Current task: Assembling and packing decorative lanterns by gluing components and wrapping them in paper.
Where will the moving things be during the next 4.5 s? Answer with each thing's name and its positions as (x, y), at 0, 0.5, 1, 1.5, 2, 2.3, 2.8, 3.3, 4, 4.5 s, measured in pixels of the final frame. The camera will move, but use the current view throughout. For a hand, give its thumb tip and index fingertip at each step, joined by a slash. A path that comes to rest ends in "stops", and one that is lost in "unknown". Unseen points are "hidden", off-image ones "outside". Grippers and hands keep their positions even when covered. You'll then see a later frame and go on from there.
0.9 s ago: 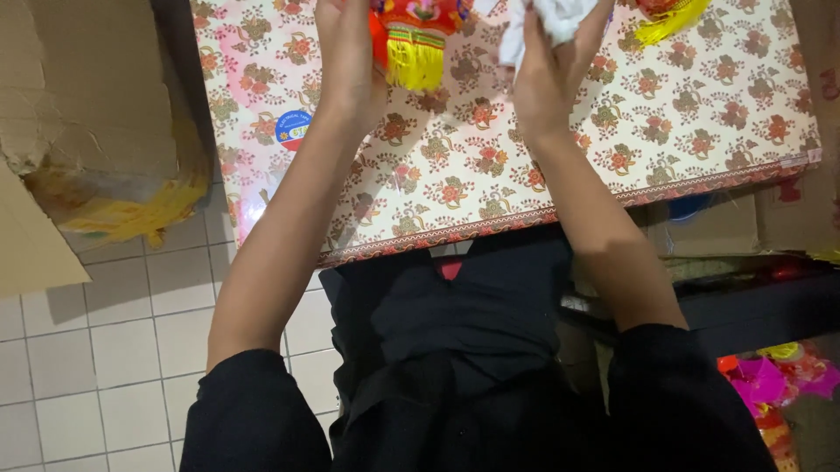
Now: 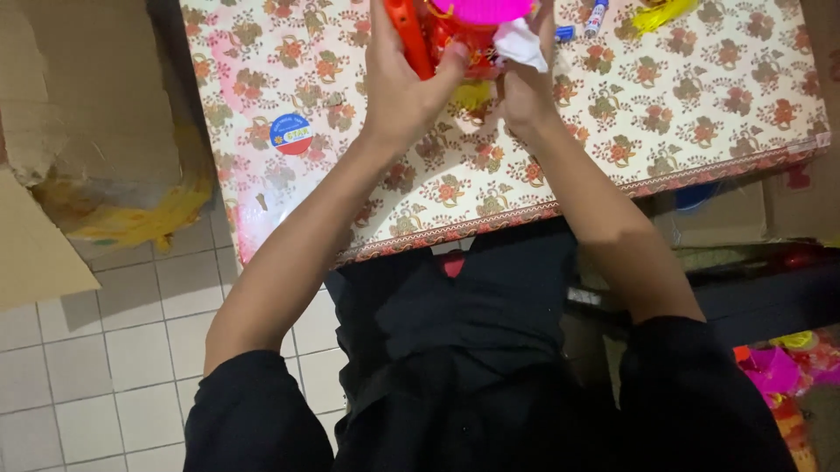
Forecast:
red lantern with yellow fringe, pink top and orange handle: (470, 37) (457, 28) (436, 30) (440, 26) (444, 23) (445, 17) (448, 22) (449, 13) (454, 30) (463, 25)
white tissue: (521, 46) (516, 22) (482, 35) (473, 54) (483, 50) (493, 42) (491, 49) (484, 45) (543, 6) (554, 1)
left hand: (467, 39)/outside (435, 6)/outside (415, 1)/outside (424, 21)/outside (447, 76)/outside (412, 13)/outside outside (434, 3)/outside (404, 9)/outside (426, 13)/outside
right hand: (508, 24)/outside (497, 37)/(523, 7) (449, 40)/(454, 28) (450, 62)/(460, 54) (481, 35)/(510, 3) (486, 45)/(523, 8) (494, 30)/(478, 25) (468, 45)/(465, 41) (486, 31)/(482, 16) outside

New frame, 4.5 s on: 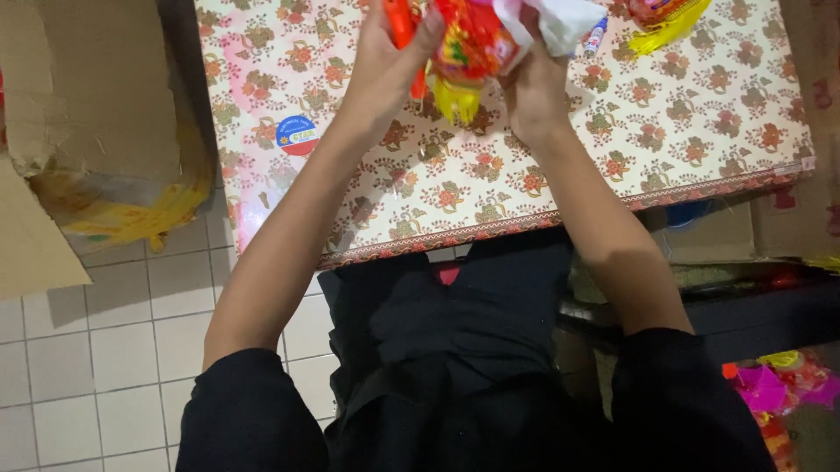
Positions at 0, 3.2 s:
red lantern with yellow fringe, pink top and orange handle: (470, 37) (437, 39)
white tissue: (556, 20) (528, 54)
left hand: (436, 22)/outside (433, 26)/(433, 47)
right hand: (527, 14)/outside (480, 54)/(511, 14)

